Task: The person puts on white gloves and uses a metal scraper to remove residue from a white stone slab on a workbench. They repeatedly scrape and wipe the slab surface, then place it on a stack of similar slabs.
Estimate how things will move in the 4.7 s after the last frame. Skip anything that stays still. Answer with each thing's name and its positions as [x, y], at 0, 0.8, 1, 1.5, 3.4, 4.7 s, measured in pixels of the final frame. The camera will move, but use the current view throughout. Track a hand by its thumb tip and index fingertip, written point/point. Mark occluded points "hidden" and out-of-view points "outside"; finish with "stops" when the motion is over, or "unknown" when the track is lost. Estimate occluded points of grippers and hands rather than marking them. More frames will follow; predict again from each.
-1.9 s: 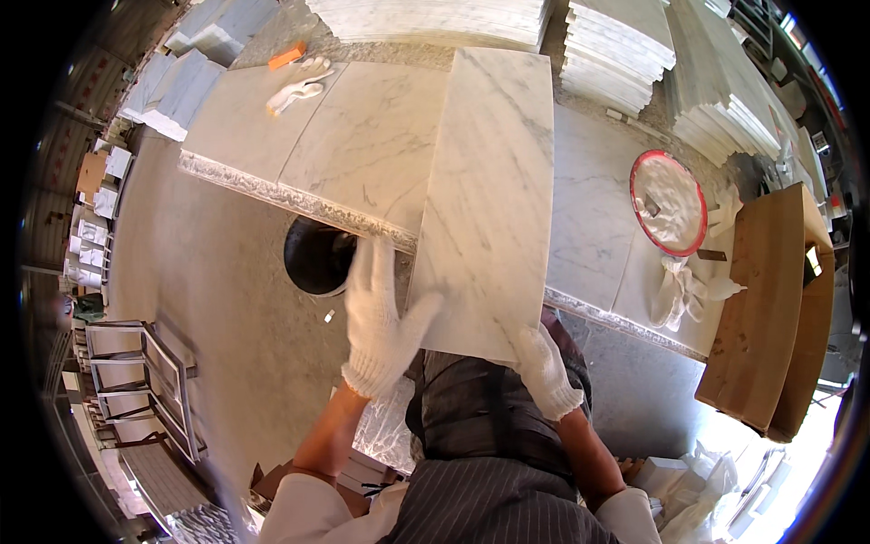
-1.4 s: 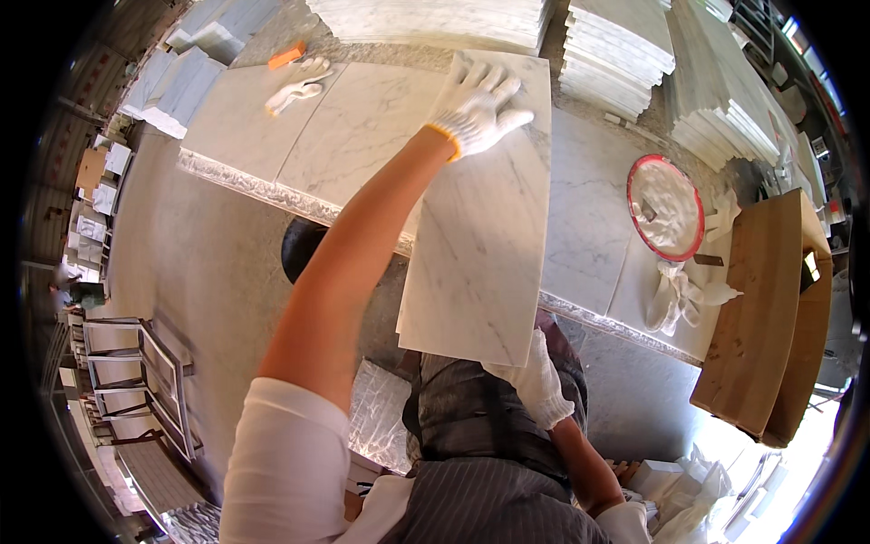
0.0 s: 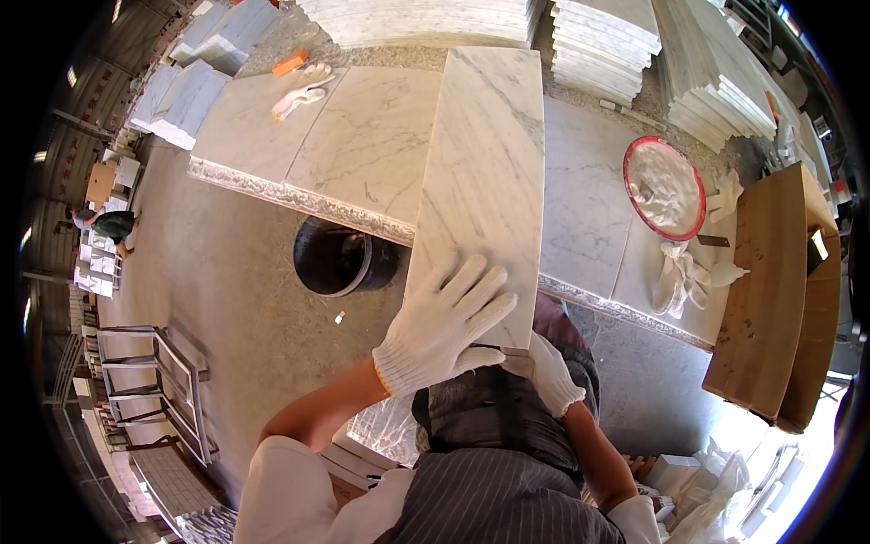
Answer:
white marble slab: [483, 199] [488, 181] stops
left hand: [496, 358]/[508, 295] [378, 395]/[357, 375] [377, 388]/[358, 375] [376, 384]/[361, 375] [375, 369]/[381, 376] [448, 316]/[448, 282]
right hand: [523, 340]/[512, 330] [558, 334]/[538, 341] [583, 329]/[561, 328] [578, 364]/[576, 343] [453, 166]/[439, 134] [523, 356]/[514, 350]

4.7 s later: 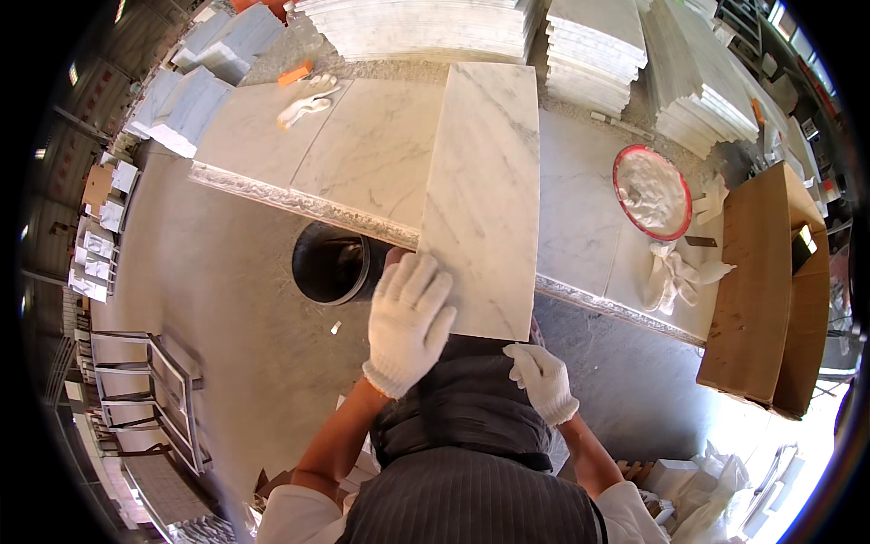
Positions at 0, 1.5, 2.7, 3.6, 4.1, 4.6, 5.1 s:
white plastic squeeze bottle: [712, 272] [712, 272] [555, 291] [397, 279] stops
left hand: [447, 311]/[448, 276] [473, 339]/[483, 316] [536, 329]/[524, 253] [417, 285]/[394, 258] [415, 284]/[394, 255] [414, 282]/[393, 254] [418, 288]/[392, 255]
right hand: [518, 356]/[509, 351] [647, 312]/[657, 306] [554, 310]/[562, 284] [652, 203]/[658, 197] [663, 228]/[666, 222] stops

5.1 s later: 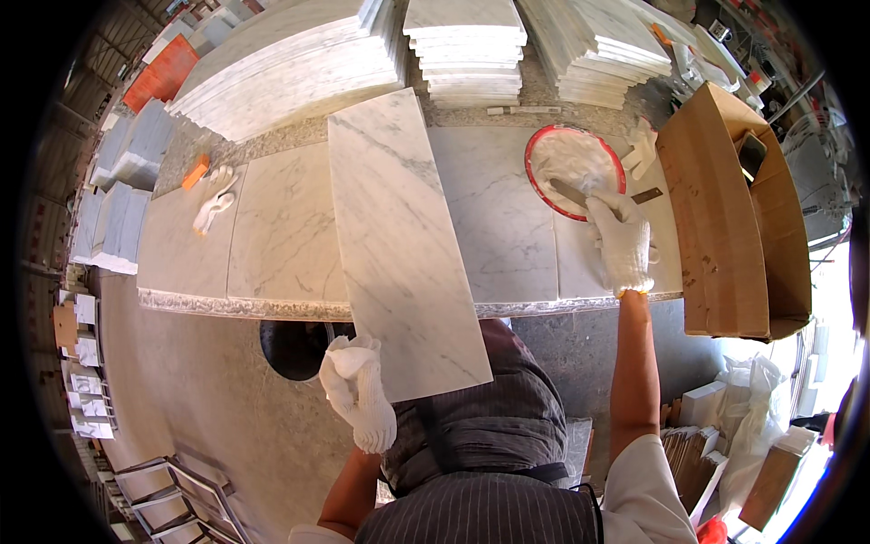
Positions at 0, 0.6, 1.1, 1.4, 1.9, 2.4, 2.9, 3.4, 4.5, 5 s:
white plastic squeeze bottle: [351, 359] [352, 356] [333, 385] [332, 383] [337, 381] [325, 380] [303, 369] [310, 366] stops
metal scraper blade: [571, 193] [543, 223] [408, 279] [401, 277] [405, 291] [467, 242] [469, 267] [447, 254] [388, 297] [396, 305]
left hand: [370, 363]/[334, 341] [376, 361]/[341, 338] [350, 386]/[326, 370] [350, 385]/[328, 366] [357, 385]/[333, 366] [343, 383]/[320, 364] [322, 372]/[300, 354] [331, 371]/[308, 351] stops
right hand: [593, 203]/[592, 199] [574, 232]/[569, 224] [440, 279]/[440, 267] [435, 279]/[434, 266] [438, 297]/[438, 283] [475, 302]/[479, 265] [467, 321]/[454, 294] [466, 291]/[458, 258] [412, 318]/[399, 293] [420, 327]/[408, 304]

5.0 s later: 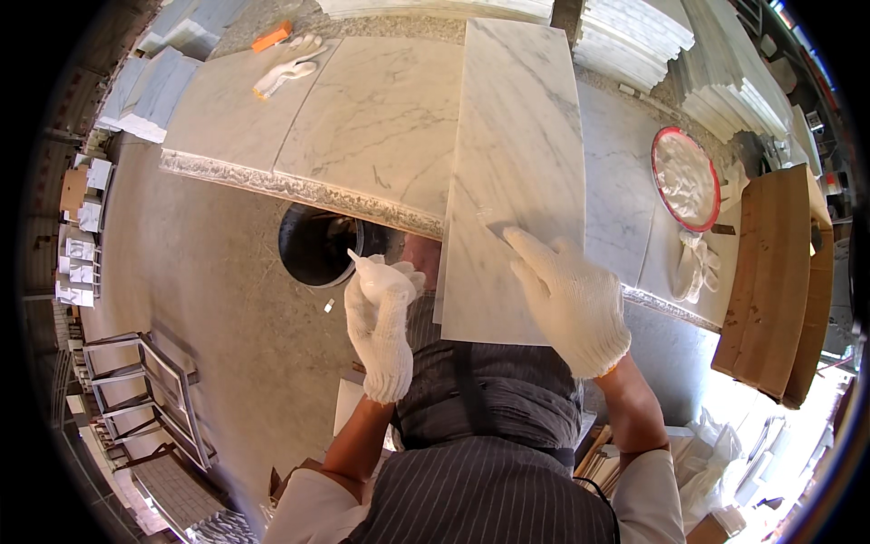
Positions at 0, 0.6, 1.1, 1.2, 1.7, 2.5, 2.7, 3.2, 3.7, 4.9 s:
metal scraper blade: [503, 235] [497, 220] [525, 244] [606, 223] [684, 209] [679, 209] [636, 212] [513, 225] [505, 220] [495, 217]
left hand: [394, 290]/[374, 258] [403, 285]/[378, 255] [393, 284]/[368, 254] [391, 283]/[367, 253] [393, 273]/[366, 245] [402, 281]/[377, 250] [411, 281]/[384, 249] [391, 286]/[368, 259] stops
right hand: [522, 268]/[517, 239] [521, 257]/[515, 228] [554, 281]/[548, 241] [612, 259]/[617, 217] [687, 227]/[692, 206] [679, 223]/[682, 200] [642, 233]/[644, 204] [529, 253]/[527, 212] [524, 252]/[518, 217] [516, 246]/[517, 221]

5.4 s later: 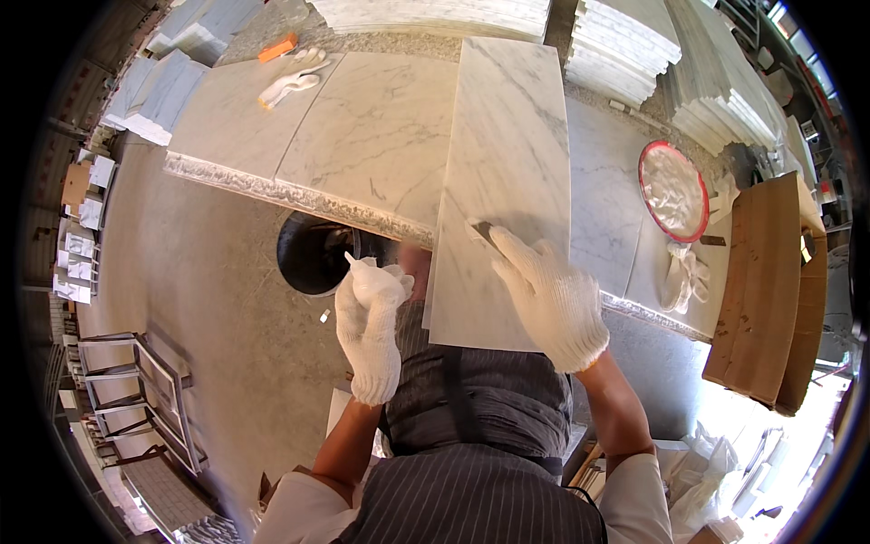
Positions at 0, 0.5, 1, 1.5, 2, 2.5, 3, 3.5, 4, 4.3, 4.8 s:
white plastic squeeze bottle: [370, 279] [365, 278] [375, 270] [389, 253] [384, 256] [393, 249] [389, 251] [425, 236] [434, 233] stops
metal scraper blade: [487, 234] [486, 253] [482, 246] [491, 235] [486, 249] [473, 234] [522, 234] [517, 233] stops
left hand: [389, 292]/[365, 260] [385, 289]/[360, 259] [387, 281]/[364, 246] [396, 267]/[381, 236] [388, 269]/[373, 237] [392, 265]/[384, 234] [391, 267]/[376, 236] [409, 248]/[412, 219] [409, 248]/[420, 216] [410, 249]/[422, 217] [419, 244]/[426, 226]
right hand: [504, 267]/[501, 234] [507, 287]/[502, 256] [500, 282]/[499, 254] [507, 271]/[511, 238] [504, 288]/[502, 257] [491, 272]/[489, 239] [529, 272]/[537, 237] [519, 270]/[532, 235] [517, 272]/[530, 236] unknown

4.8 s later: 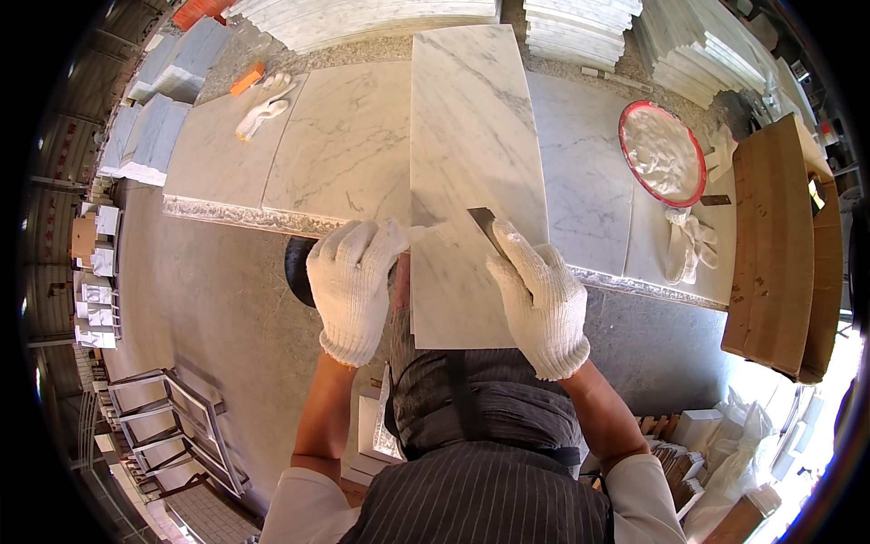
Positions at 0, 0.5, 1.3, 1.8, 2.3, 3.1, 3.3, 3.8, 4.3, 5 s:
white plastic squeeze bottle: [404, 238] [405, 237] [399, 242] [353, 237] [313, 174] [303, 167] [302, 168] [299, 159] stops
metal scraper blade: [485, 224] [486, 225] [489, 223] [509, 221] [491, 234] [490, 227] [492, 225] [475, 244] [356, 335] [351, 352]
left hand: [393, 251]/[393, 234] [390, 252]/[391, 225] [384, 255]/[382, 226] [361, 252]/[337, 222] [323, 175]/[312, 164] [317, 161]/[293, 156] [307, 181]/[285, 176] [334, 216]/[324, 202] [376, 210]/[360, 188] [379, 221]/[363, 200]
right hand: [494, 265]/[502, 225] [494, 265]/[502, 225] [496, 265]/[505, 225] [521, 259]/[532, 219] [504, 264]/[506, 238] [503, 259]/[508, 236] [505, 258]/[511, 238] [472, 283]/[478, 259] [361, 357]/[361, 328] [365, 357]/[361, 336]

